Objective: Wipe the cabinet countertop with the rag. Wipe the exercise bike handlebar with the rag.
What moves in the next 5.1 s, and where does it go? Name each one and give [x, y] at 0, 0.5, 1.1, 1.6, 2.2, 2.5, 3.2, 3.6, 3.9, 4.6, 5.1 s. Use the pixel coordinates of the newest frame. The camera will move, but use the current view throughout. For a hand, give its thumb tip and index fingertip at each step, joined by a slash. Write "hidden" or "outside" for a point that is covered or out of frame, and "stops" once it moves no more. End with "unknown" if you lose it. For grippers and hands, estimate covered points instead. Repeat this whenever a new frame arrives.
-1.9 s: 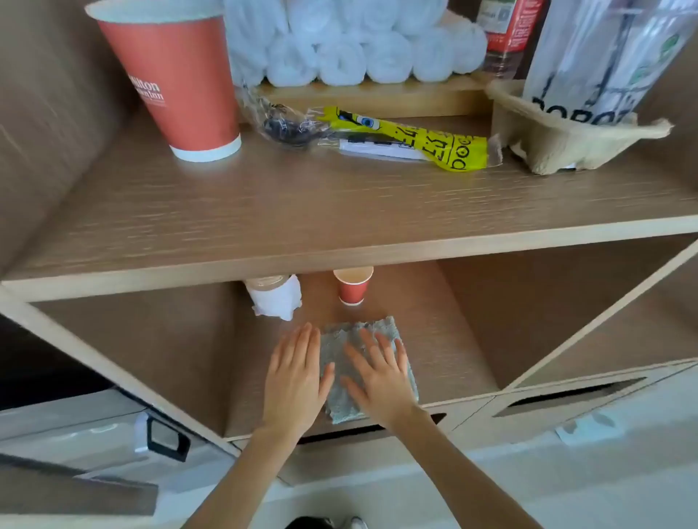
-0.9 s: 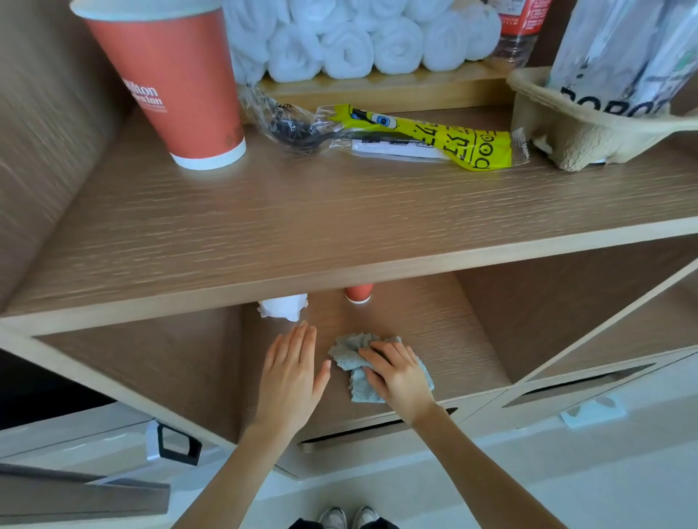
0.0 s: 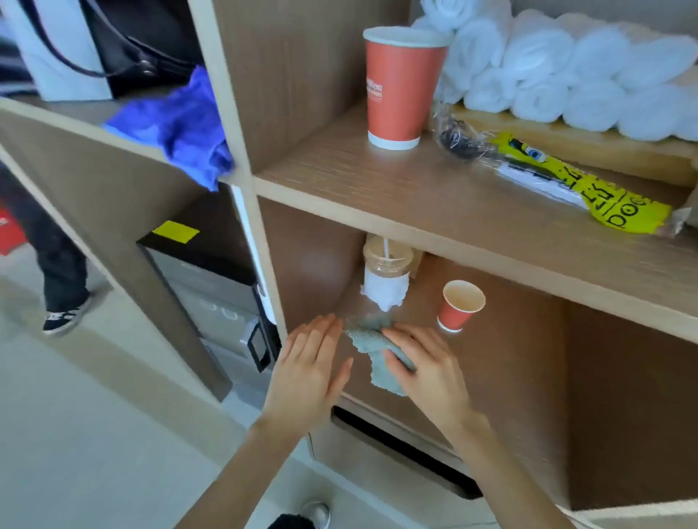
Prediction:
grey-green cleaning rag: [382, 351] [140, 459] outside hidden hidden hidden hidden hidden hidden hidden hidden
left hand: [348, 356]/[336, 326] outside/[41, 512] unknown
right hand: [393, 345]/[389, 331] [155, 449]/[141, 429] outside unknown

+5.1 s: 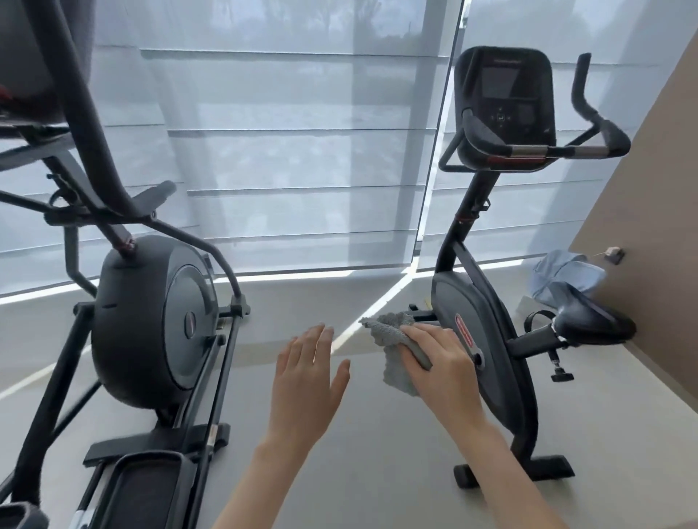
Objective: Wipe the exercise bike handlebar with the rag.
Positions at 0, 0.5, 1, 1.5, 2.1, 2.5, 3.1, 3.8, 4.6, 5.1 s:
grey-green cleaning rag: [397, 347] [383, 209] [386, 168] [394, 144] [420, 119] [440, 96] [475, 55] stops
left hand: [343, 360]/[329, 334] [353, 210]/[346, 203] [365, 165]/[360, 160] [379, 141]/[375, 137] [410, 116]/[415, 112] [438, 96]/[448, 90] [457, 91]/[467, 80] stops
right hand: [401, 348]/[406, 331] [383, 210]/[389, 201] [389, 169]/[391, 161] [396, 144]/[398, 138] [420, 117]/[426, 115] [440, 94]/[447, 88] [476, 50]/[480, 43] [477, 56]/[483, 48] stops

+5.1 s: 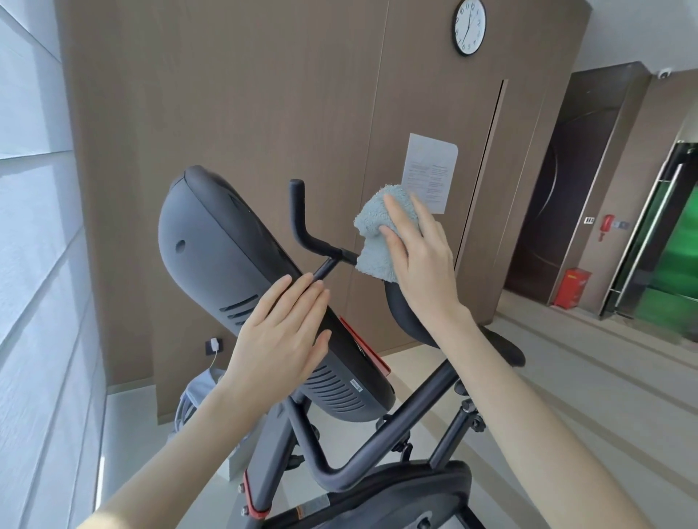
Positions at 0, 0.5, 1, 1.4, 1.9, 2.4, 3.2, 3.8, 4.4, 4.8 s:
grey-green cleaning rag: [384, 231] [394, 289] [397, 276] [397, 269] [407, 307] [386, 248] [387, 227] [388, 225] [403, 291] [393, 251]
left hand: [322, 320]/[312, 286] [322, 321]/[313, 287] [322, 320]/[312, 288] [321, 320]/[312, 287] [323, 319]/[314, 288] [321, 322]/[312, 294] [321, 324]/[314, 296] [324, 324]/[315, 297] stops
right hand: [385, 227]/[389, 199] [395, 298]/[402, 269] [379, 282]/[379, 258] [380, 258]/[378, 239] [388, 305]/[386, 291] [382, 242]/[379, 223] [398, 219]/[407, 185] [401, 217]/[414, 189] [411, 287]/[413, 269] [402, 256]/[418, 223]

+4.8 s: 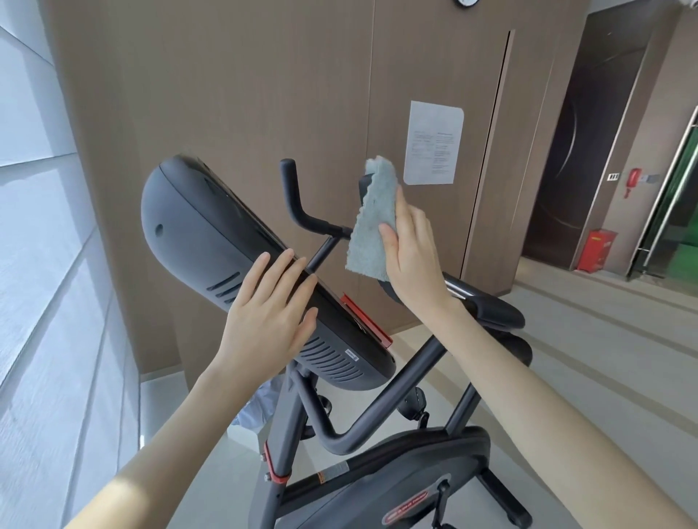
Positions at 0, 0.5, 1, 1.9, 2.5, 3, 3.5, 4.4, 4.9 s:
grey-green cleaning rag: [374, 221] [373, 196] [427, 304] [433, 305] [435, 275] [378, 218] [423, 295] [387, 263] [437, 309]
left hand: [308, 302]/[302, 277] [305, 291]/[305, 268] [391, 266]/[383, 230] [386, 277]/[384, 237] [378, 274]/[381, 236] [357, 277]/[355, 236] [379, 281]/[373, 245] [344, 298]/[335, 262] [398, 302]/[390, 268]
right hand: [382, 225]/[397, 190] [384, 189]/[397, 157] [435, 299]/[418, 275] [434, 297]/[414, 273] [437, 254]/[418, 246] [383, 202]/[376, 171] [418, 291]/[415, 287] [384, 293]/[374, 274] [451, 314]/[431, 317]

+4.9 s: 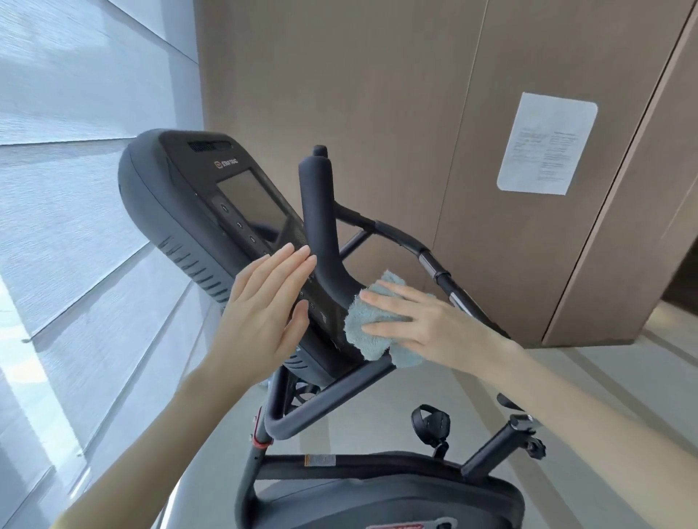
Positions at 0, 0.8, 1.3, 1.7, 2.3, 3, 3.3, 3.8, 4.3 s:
grey-green cleaning rag: [382, 319] [375, 306] [381, 311] [413, 275] [343, 270] [364, 307] [443, 337] [434, 336] [496, 363]
left hand: [300, 294]/[308, 257] [333, 300]/[342, 266] [339, 309]/[346, 286] [330, 308]/[340, 281] [302, 293]/[308, 257] [317, 312]/[319, 274] [365, 329]/[371, 295] [385, 340]/[387, 309] [413, 351]/[407, 318]
right hand: [399, 328]/[369, 324] [363, 301]/[364, 281] [372, 296]/[370, 278] [408, 257]/[411, 264] [334, 259]/[347, 265] [363, 316]/[371, 280] [443, 333]/[442, 302] [427, 339]/[418, 304] [515, 375]/[485, 355]

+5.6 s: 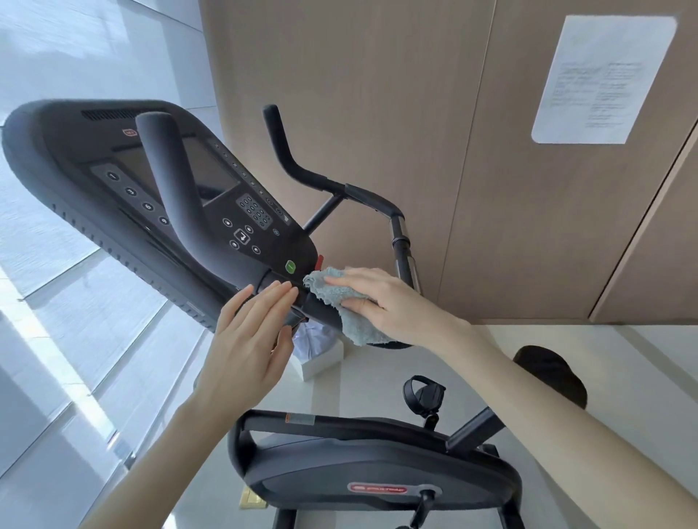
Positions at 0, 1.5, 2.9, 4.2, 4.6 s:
grey-green cleaning rag: [349, 304] [392, 275] [328, 315] [347, 300] [413, 312]
left hand: [284, 320]/[291, 290] [308, 326]/[313, 302] [289, 354]/[267, 319] [317, 333]/[303, 302] [320, 332]/[309, 302]
right hand: [343, 297]/[324, 272] [384, 264]/[364, 250] [327, 320]/[302, 303] [344, 297]/[320, 276] [413, 310]/[393, 289]

